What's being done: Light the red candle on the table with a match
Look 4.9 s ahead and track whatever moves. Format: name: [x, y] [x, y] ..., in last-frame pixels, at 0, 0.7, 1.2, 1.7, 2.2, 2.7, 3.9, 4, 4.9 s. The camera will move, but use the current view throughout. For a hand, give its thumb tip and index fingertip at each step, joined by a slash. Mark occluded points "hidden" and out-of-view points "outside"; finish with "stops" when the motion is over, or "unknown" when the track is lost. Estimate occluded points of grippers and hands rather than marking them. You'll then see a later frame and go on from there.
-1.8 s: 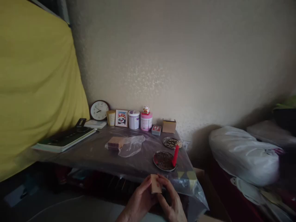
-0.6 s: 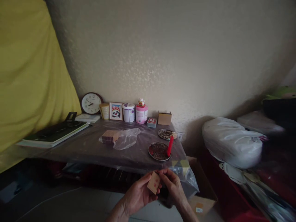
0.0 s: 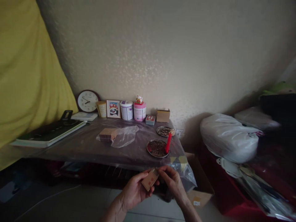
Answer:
small brown matchbox: [150, 179] [148, 181] [147, 180] [147, 185] [147, 186] [147, 185] [152, 181] [152, 181] [154, 180]
wooden matchstick: hidden hidden hidden hidden hidden [154, 181] [158, 174] [159, 173] [161, 169]
left hand: [148, 173]/[156, 171] [147, 172]/[153, 168] [146, 174]/[153, 170] [147, 178]/[155, 176] [148, 178]/[155, 177] [146, 177]/[154, 175] [149, 186]/[155, 169] [149, 185]/[154, 167] [152, 188]/[155, 167]
right hand: [159, 170]/[160, 174] [157, 172]/[155, 173] [156, 175]/[152, 176] [155, 183]/[153, 188] [156, 182]/[156, 188] [159, 181]/[158, 182] [162, 173]/[160, 175] [164, 172]/[162, 175] [165, 170]/[163, 169]

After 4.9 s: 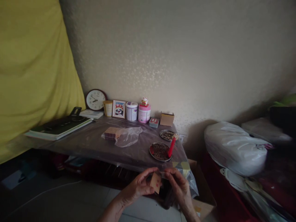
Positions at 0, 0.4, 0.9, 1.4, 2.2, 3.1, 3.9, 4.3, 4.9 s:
small brown matchbox: [156, 183] [155, 180] [154, 173] [153, 170] [155, 172] [156, 175] [156, 171] [157, 172] [155, 174]
left hand: [153, 190]/[158, 170] [153, 187]/[157, 167] [151, 179]/[153, 162] [151, 176]/[151, 162] [153, 179]/[154, 167] [157, 185]/[156, 169] [154, 175]/[157, 168] [154, 176]/[157, 170] [154, 174]/[156, 172]
right hand: [167, 173]/[165, 173] [170, 172]/[168, 170] [161, 176]/[160, 166] [156, 178]/[156, 166] [159, 178]/[159, 167] [161, 181]/[161, 169] [173, 172]/[170, 168] [168, 178]/[164, 173] [167, 177]/[164, 173]

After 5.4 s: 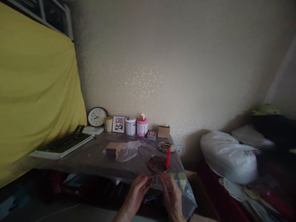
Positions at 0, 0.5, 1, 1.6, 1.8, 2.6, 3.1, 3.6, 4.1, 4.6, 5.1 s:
small brown matchbox: [150, 180] [150, 179] [152, 176] [151, 180] [155, 178] [138, 179] [137, 181] [136, 183] [145, 167] [145, 171] [146, 172]
wooden matchstick: [158, 175] [160, 172] [166, 171] [165, 176] [166, 177] [173, 173] [173, 174] [173, 174] [173, 174] [177, 158] [177, 147]
left hand: [147, 177]/[150, 176] [147, 176]/[151, 176] [150, 176]/[152, 175] [149, 177]/[152, 177] [151, 177]/[154, 176] [133, 181]/[135, 178] [131, 183]/[134, 180] [132, 183]/[134, 181] [141, 168]/[143, 166] [140, 171]/[143, 169] [142, 170]/[144, 170]
right hand: [163, 179]/[160, 176] [165, 180]/[163, 176] [171, 175]/[169, 173] [168, 184]/[164, 180] [168, 179]/[164, 177] [179, 177]/[176, 178] [177, 176]/[176, 178] unknown

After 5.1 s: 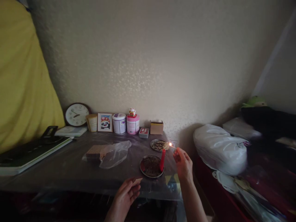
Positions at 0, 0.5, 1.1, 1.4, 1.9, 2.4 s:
wooden matchstick: [173, 147] [170, 150] [168, 149] [168, 150] [168, 150] [173, 148]
right hand: [178, 149]/[178, 151] [175, 152]/[175, 154] [173, 151]/[172, 153] [173, 151]/[173, 154] [172, 151]/[172, 154] [179, 151]/[180, 152]

